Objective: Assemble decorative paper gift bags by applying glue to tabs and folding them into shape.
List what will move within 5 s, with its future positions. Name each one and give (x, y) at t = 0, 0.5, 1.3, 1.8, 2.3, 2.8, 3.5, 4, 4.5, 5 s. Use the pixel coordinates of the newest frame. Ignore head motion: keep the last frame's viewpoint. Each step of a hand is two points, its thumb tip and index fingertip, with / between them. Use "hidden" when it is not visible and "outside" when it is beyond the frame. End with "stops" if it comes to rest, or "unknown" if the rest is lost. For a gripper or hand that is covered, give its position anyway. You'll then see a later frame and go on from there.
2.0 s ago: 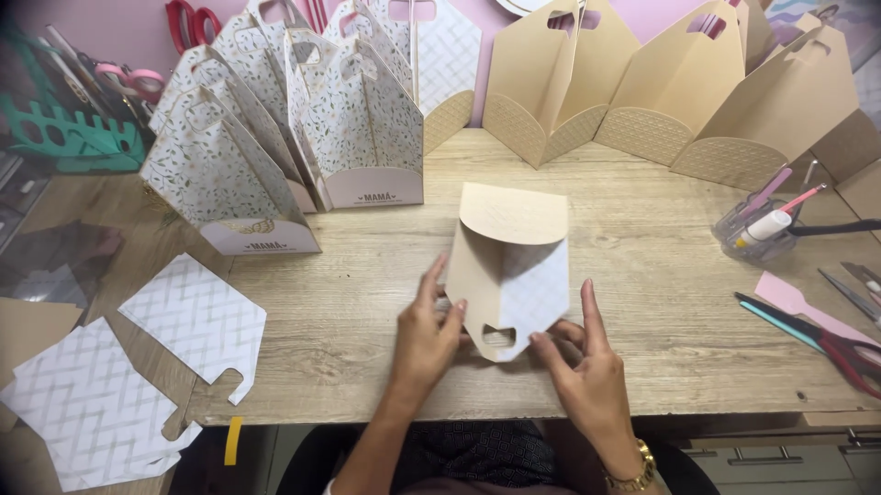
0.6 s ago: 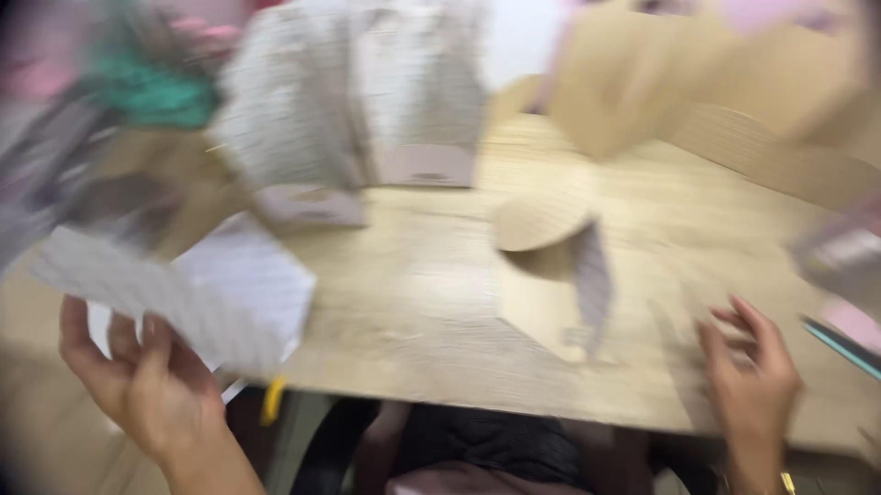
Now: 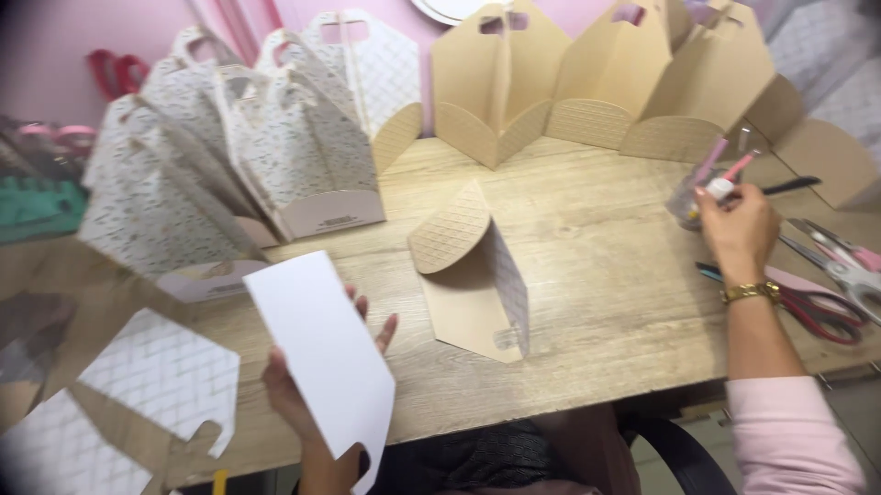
white glue bottle with yellow tip: (714, 193) (671, 235) (418, 388) (410, 385) (417, 415) (400, 422) (420, 404) (430, 418) (414, 441) (435, 421)
left hand: (276, 357)/(326, 284) (276, 374)/(325, 307) (279, 391)/(315, 315) (300, 401)/(330, 316) (305, 395)/(337, 314) (306, 392)/(341, 309) (311, 391)/(346, 309) (316, 394)/(351, 314) (318, 396)/(354, 315) (322, 402)/(357, 318)
right hand: (696, 191)/(720, 199) (656, 248)/(666, 237) (451, 388)/(443, 372) (445, 377)/(428, 370) (439, 412)/(444, 401) (424, 418)/(429, 413) (439, 400)/(444, 400) (449, 416)/(455, 415) (436, 447)/(448, 435) (453, 422)/(464, 415)

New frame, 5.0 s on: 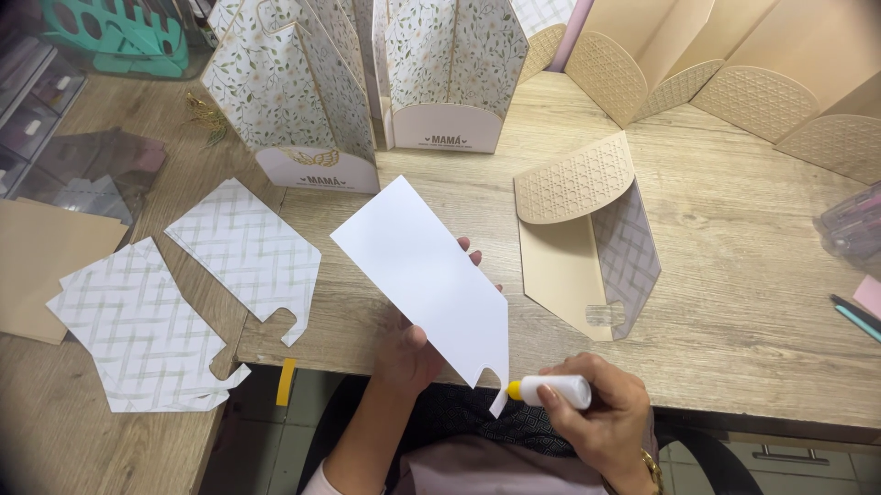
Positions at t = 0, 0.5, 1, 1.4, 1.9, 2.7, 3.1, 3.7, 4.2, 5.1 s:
white lattice-patterned paper panel: (425, 276) (428, 280) (425, 280) (426, 285) (431, 285) (450, 293) (454, 298) stops
white glue bottle with yellow tip: (551, 392) (556, 340) (557, 329) (555, 368) (558, 311) (542, 268) (527, 239) (498, 192) (475, 206) (443, 282)
left hand: (434, 336)/(468, 253) (439, 339)/(476, 255) (442, 342)/(480, 255) (443, 344)/(481, 259) (447, 354)/(484, 264) (454, 365)/(489, 272) (456, 366)/(493, 271) (459, 371)/(493, 273) (459, 372)/(492, 275) (461, 363)/(481, 292)
right hand: (540, 389)/(551, 385) (545, 333)/(547, 340) (541, 325)/(544, 329) (539, 358)/(542, 357) (543, 300)/(552, 310) (526, 250)/(534, 262) (513, 219)/(524, 233) (491, 175)/(504, 192) (473, 192)/(490, 210) (438, 260)/(455, 264)

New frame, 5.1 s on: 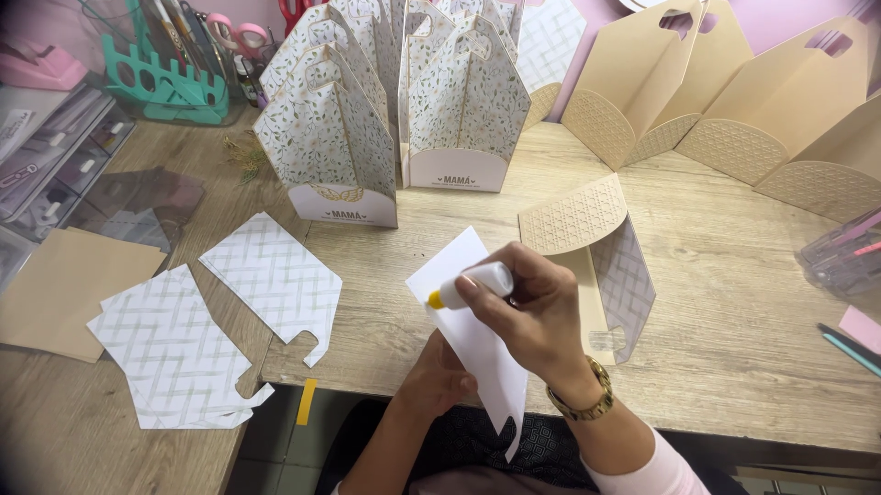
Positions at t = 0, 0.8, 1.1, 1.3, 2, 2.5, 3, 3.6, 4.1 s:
tan gift bag section with embossed curved pocket: (589, 258) (589, 258) (589, 258) (589, 258) (589, 258) (589, 258) (589, 258) (589, 258) (653, 246)
white lattice-patterned paper panel: (469, 325) (463, 316) (455, 310) (453, 309) (450, 310) (450, 310) (480, 326) (652, 331) (664, 349)
white glue bottle with yellow tip: (472, 285) (507, 355) (515, 379) (520, 392) (791, 322) (877, 243) (856, 250) stops
left hand: (475, 381)/(492, 318) (454, 378)/(495, 294) (454, 371)/(486, 290) (452, 369)/(485, 291) (444, 357)/(485, 296) (446, 352)/(492, 301) (479, 355)/(512, 296) (558, 310)/(536, 250) (554, 279)/(520, 192)
right hand: (458, 282)/(471, 286) (496, 354)/(502, 355) (505, 379)/(509, 381) (509, 391)/(514, 393) (789, 319)/(810, 331) (849, 234)/(876, 244) (621, 408)/(662, 373) (694, 385)/(872, 436) (702, 394)/(821, 402)

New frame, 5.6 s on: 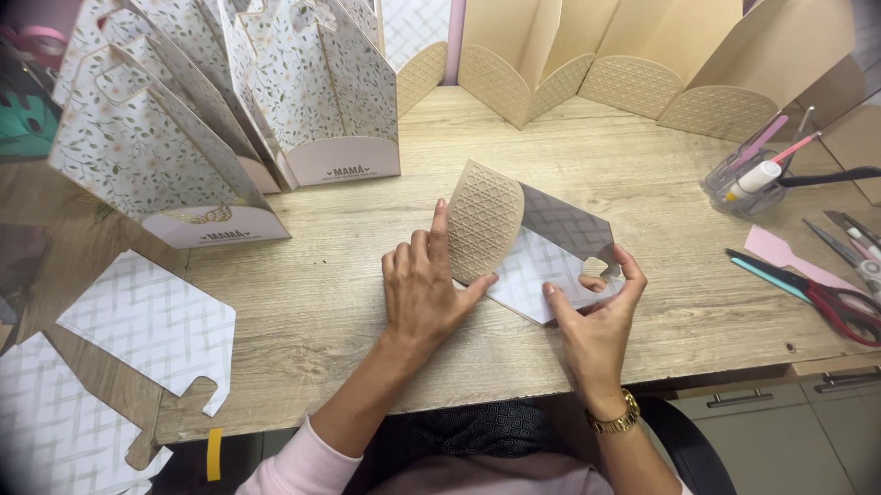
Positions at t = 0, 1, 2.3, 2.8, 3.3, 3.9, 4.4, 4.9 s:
left hand: (494, 280)/(441, 200) (490, 281)/(444, 202) (521, 332)/(512, 303) (520, 329)/(512, 300) (519, 326)/(512, 300) (516, 329)/(505, 300) (525, 307)/(530, 283) (528, 312)/(542, 285)
right hand: (547, 286)/(619, 249) (544, 298)/(624, 244) (542, 301)/(618, 245) (544, 300)/(621, 243) (542, 299)/(620, 242) (587, 315)/(690, 262) (580, 308)/(625, 247) (577, 303)/(620, 247)

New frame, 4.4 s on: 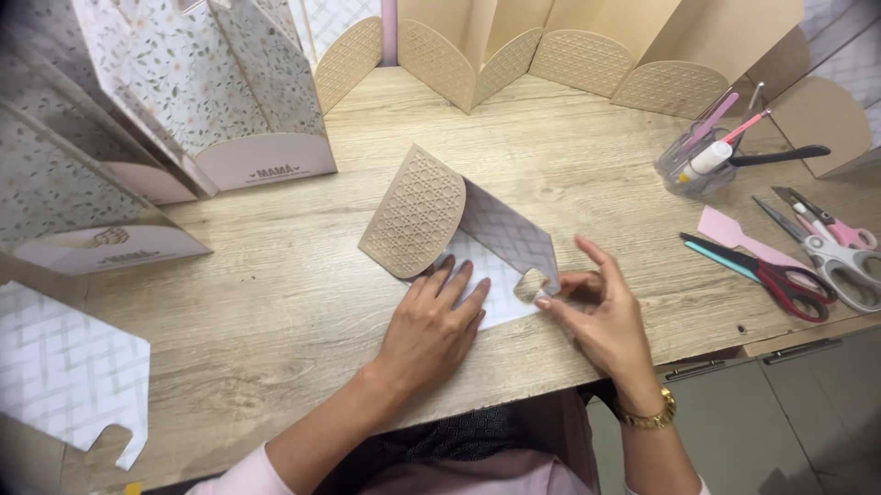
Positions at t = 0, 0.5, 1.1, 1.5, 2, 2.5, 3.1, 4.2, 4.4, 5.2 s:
white lattice-patterned paper panel: (476, 282) (476, 278) (479, 280) (470, 273) (461, 276) (458, 279) (454, 280) (448, 282) (445, 283) (465, 283)
left hand: (481, 310)/(486, 284) (484, 318)/(498, 286) (488, 319)/(503, 282) (522, 371)/(523, 312) (499, 378)/(502, 322) (495, 380)/(500, 328) (487, 355)/(492, 306) (463, 243)/(468, 246) (466, 243)/(470, 247) (473, 243)/(469, 249)
right hand: (539, 307)/(582, 239) (536, 301)/(577, 238) (444, 447)/(475, 390) (434, 455)/(425, 405) (515, 429)/(511, 419) (527, 375)/(528, 317) (478, 358)/(496, 304) stops

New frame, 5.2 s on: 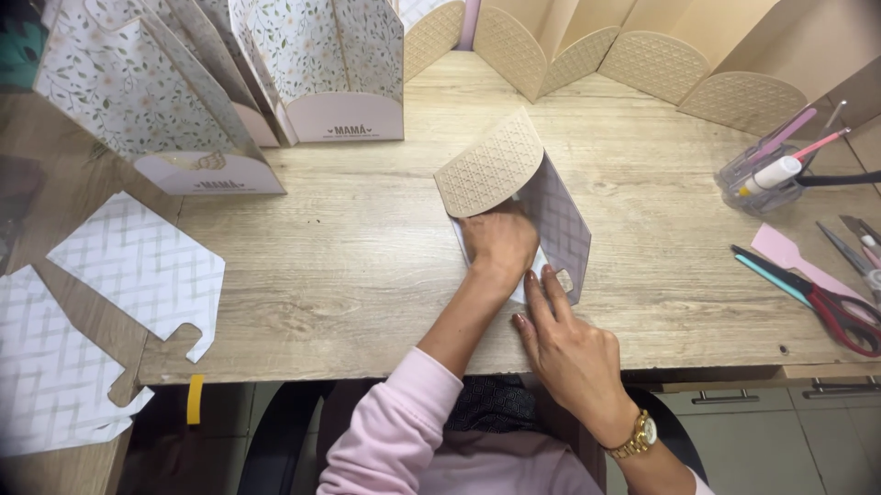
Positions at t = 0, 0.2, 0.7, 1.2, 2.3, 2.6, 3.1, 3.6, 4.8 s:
tan gift bag section with embossed curved pocket: (513, 203) (512, 202) (517, 203) (511, 214) (510, 209) (513, 212) (522, 195) (490, 38) outside
white lattice-patterned paper panel: (507, 256) (506, 255) (514, 254) (501, 255) (510, 252) (513, 256) (531, 234) (498, 22) hidden
left hand: (519, 221)/(514, 229) (520, 219)/(514, 231) (515, 252)/(518, 228) (464, 300)/(481, 275) (479, 343)/(502, 294) (480, 346)/(505, 295) (468, 325)/(476, 270) (424, 322)/(424, 288) (429, 314)/(433, 293)
right hand: (515, 321)/(530, 276) (515, 321)/(530, 277) (519, 317)/(533, 278) (526, 316)/(534, 275) (506, 342)/(509, 300) (567, 340)/(561, 303) (619, 230)/(623, 235) outside (446, 68)/(479, 25)

